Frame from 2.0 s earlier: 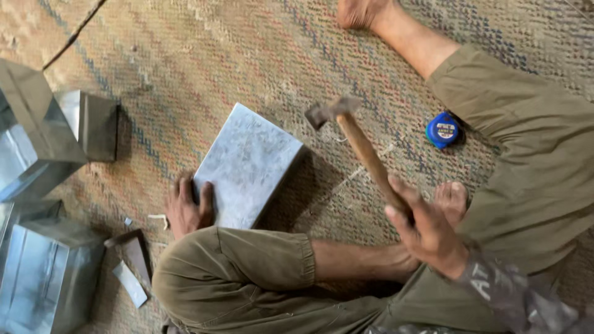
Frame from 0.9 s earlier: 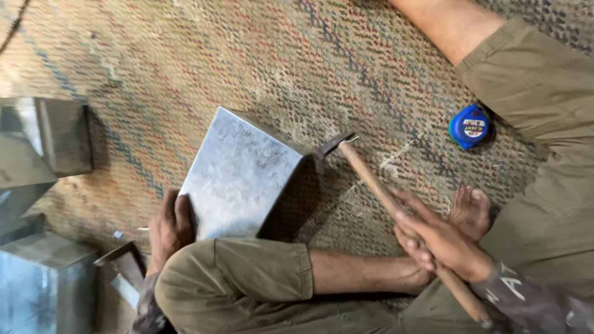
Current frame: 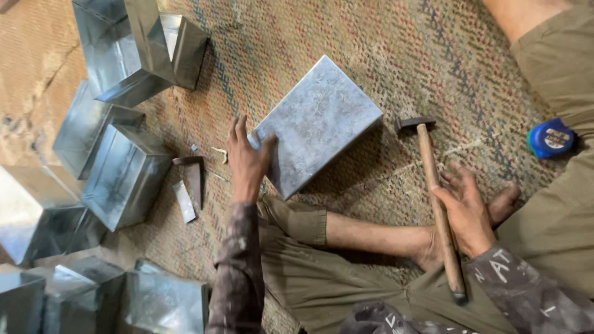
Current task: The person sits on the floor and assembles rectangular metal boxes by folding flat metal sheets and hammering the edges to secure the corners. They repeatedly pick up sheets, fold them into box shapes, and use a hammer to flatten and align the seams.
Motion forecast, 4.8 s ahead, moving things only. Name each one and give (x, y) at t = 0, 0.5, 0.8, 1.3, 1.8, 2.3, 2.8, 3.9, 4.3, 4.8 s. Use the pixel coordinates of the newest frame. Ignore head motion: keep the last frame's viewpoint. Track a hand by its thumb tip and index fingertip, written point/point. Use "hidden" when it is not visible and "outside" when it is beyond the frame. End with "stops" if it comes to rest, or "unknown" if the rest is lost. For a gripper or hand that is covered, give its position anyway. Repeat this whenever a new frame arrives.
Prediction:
wooden-handled hammer: (435, 195) (422, 175) (422, 175) (422, 175) (422, 175) (422, 175) (427, 194) (403, 211) (398, 195) (382, 128)
closed metal box: (317, 125) (316, 121) (285, 97) (273, 94) (314, 117) (301, 123) (292, 124) (305, 125) stops
left hand: (271, 136)/(241, 116) (249, 131)/(258, 131) (249, 138)/(266, 140) (249, 141)/(266, 144) (270, 135)/(269, 148) (280, 164)/(275, 169) (322, 132)/(306, 108) stops
right hand: (436, 189)/(451, 164) (316, 169)/(346, 130) (278, 155)/(280, 112) (266, 151)/(265, 107) (323, 169)/(341, 125) (333, 162)/(344, 119) (416, 211)/(448, 171) (406, 252)/(414, 226) (395, 235)/(404, 205) (372, 171)/(380, 146)

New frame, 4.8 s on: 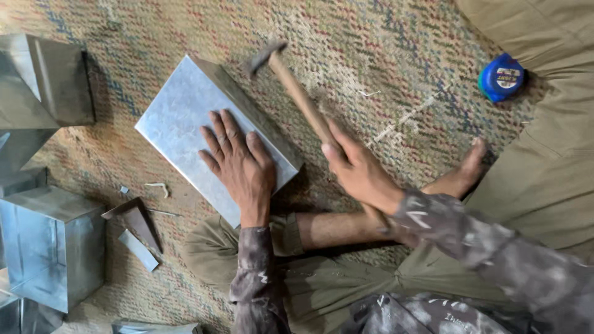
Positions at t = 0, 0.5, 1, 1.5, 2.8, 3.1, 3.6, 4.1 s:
wooden-handled hammer: (314, 119) (279, 101) (183, 142) stops
closed metal box: (218, 139) (208, 146) (211, 138) (153, 178) outside outside outside outside
open metal box body: (20, 116) (20, 116) (20, 116) (20, 116) (20, 116) (20, 116) (20, 116) outside
left hand: (251, 134)/(223, 111) (250, 131)/(219, 110) (217, 161)/(213, 157) (192, 211)/(174, 171) outside outside (11, 180)/outside (136, 148)/(126, 151)
right hand: (323, 157)/(325, 124) (288, 112)/(284, 87) (275, 140)/(290, 122) (261, 160)/(239, 108) (270, 226)/(250, 214) (261, 235)/(242, 220) (254, 248)/(239, 231) (270, 203)/(258, 188)

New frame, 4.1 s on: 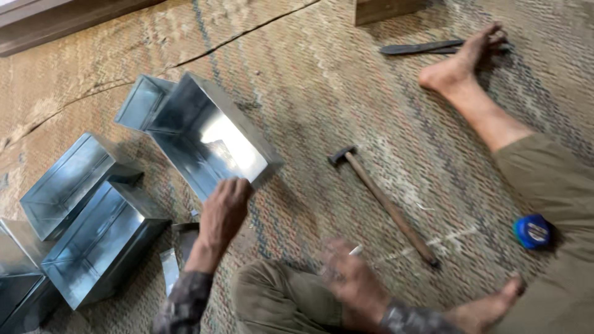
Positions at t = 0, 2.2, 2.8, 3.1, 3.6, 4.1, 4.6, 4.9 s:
open metal box body: (212, 137) (374, 230) (374, 230) (374, 230) (319, 231) (317, 222) (317, 223) (333, 221)
flat metal lid: hidden outside (401, 243) (397, 204) (390, 203) (384, 208) stops
left hand: (249, 191)/(242, 190) outside (285, 171)/(285, 153) (306, 174)/(307, 161) (331, 166)/(329, 151) (322, 165)/(334, 155) (332, 164)/(333, 154) (337, 165)/(337, 159)

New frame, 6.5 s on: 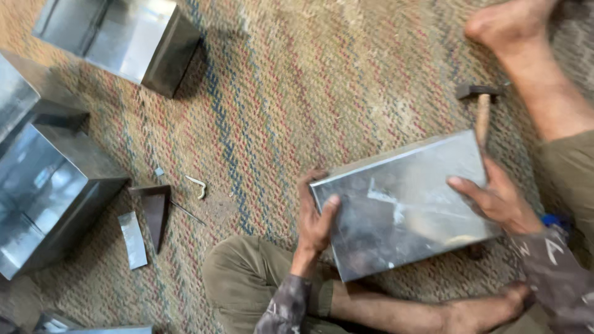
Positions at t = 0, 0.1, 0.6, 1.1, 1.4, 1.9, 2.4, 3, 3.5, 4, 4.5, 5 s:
wooden-handled hammer: (483, 121) (483, 121) (483, 121) (483, 121) (483, 121) (483, 121) (483, 121) (465, 196) (568, 227) (509, 222) (503, 237) (500, 227)
open metal box body: (399, 204) (401, 200) (409, 183) (388, 198) (437, 202) (556, 199) (569, 209) outside (587, 217) (583, 213) (593, 229) outside
flat metal lid: (406, 207) (412, 213) (433, 228) (386, 216) (377, 214) (394, 218) (389, 215) (382, 216) (386, 218) (388, 219) (380, 215) (387, 215)
left hand: (337, 198)/(322, 173) (343, 209)/(327, 183) (358, 237)/(344, 211) (319, 194)/(316, 181) (307, 183)/(304, 172) (408, 162)/(399, 162) (412, 153)/(391, 168) (431, 200)/(410, 148) (427, 193)/(408, 158) (424, 191)/(407, 160) (422, 174)/(405, 155) (416, 158)/(399, 166)
right hand: (454, 181)/(458, 154) (464, 187)/(470, 162) (488, 215)/(504, 185) (461, 175)/(460, 165) (431, 215)/(446, 170) (400, 235)/(431, 179) (407, 211)/(430, 175) (445, 213)/(443, 191) (499, 259)/(527, 223) (466, 274)/(472, 236) (465, 274)/(477, 233) (460, 272)/(469, 234)

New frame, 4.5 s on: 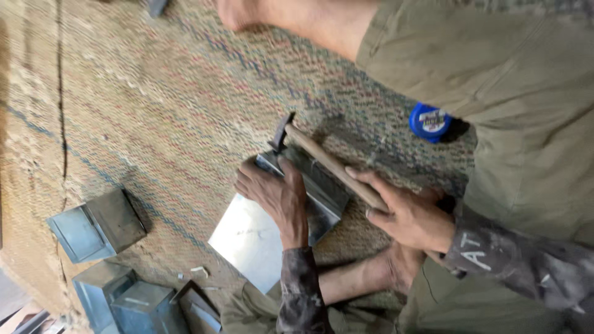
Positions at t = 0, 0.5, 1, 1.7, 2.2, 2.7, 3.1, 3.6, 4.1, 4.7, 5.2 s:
wooden-handled hammer: (348, 179) (365, 154) (357, 159) (350, 165) (344, 182) (366, 183) (322, 179) (337, 165) (347, 171) stops
open metal box body: (299, 199) (296, 194) (295, 195) (299, 192) (301, 195) (293, 201) (276, 219) (265, 226) (266, 205) (271, 208) (295, 244)
flat metal lid: (269, 225) (274, 220) (273, 221) (276, 222) (277, 226) (277, 221) (276, 215) (266, 220) (266, 199) (269, 203) (295, 240)
left hand: (283, 160)/(258, 159) (257, 163)/(263, 169) (261, 164)/(261, 164) (265, 163)/(231, 142) (258, 167)/(232, 147) (248, 164)/(252, 173) (234, 188)/(245, 191) (227, 195)/(222, 189) (246, 235)/(235, 220) (235, 247)/(234, 233) (274, 271)/(273, 269)
right hand: (369, 214)/(356, 170) (378, 205)/(369, 163) (373, 210)/(363, 167) (378, 220)/(365, 179) (374, 224)/(359, 182) (377, 193)/(369, 170) (370, 207)/(353, 163) (381, 184)/(364, 148) (321, 164)/(312, 141) (306, 159)/(297, 141) (335, 212)/(328, 193)

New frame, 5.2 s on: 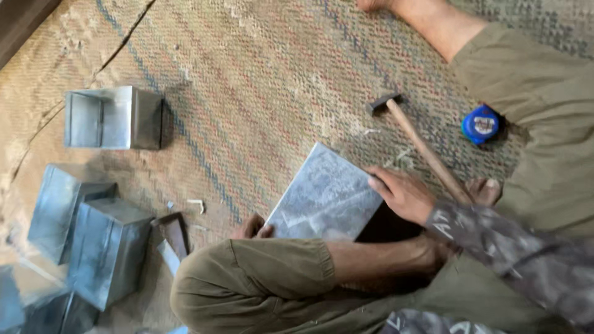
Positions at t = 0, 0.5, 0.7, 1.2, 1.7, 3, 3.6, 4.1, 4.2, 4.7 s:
wooden-handled hammer: (427, 153) (449, 155) (438, 183) (400, 186) (503, 242) (388, 190) (385, 201) (422, 216) (434, 238) (460, 256)
open metal box body: (325, 199) (331, 203) (331, 203) (333, 208) (345, 191) (331, 219) (325, 231) (337, 206) (341, 203) (346, 203)
flat metal lid: (324, 198) (329, 202) (329, 202) (329, 212) (339, 203) (323, 230) (318, 242) (328, 220) (333, 214) (339, 214)
left hand: (289, 221)/(281, 225) (283, 210)/(293, 198) (252, 210)/(253, 187) (315, 206)/(309, 183) (484, 207)/(483, 193) (312, 212)/(310, 173) (307, 219)/(307, 180) (396, 202)/(390, 170) (471, 219)/(464, 195) (464, 225)/(474, 193)
right hand: (371, 184)/(368, 169) (456, 179)/(463, 155) (457, 222)/(463, 182) (428, 228)/(422, 191) (513, 295)/(510, 272) (410, 220)/(404, 208) (427, 224)/(421, 215) (454, 250)/(444, 241) (475, 281)/(467, 273) (477, 289)/(467, 268)

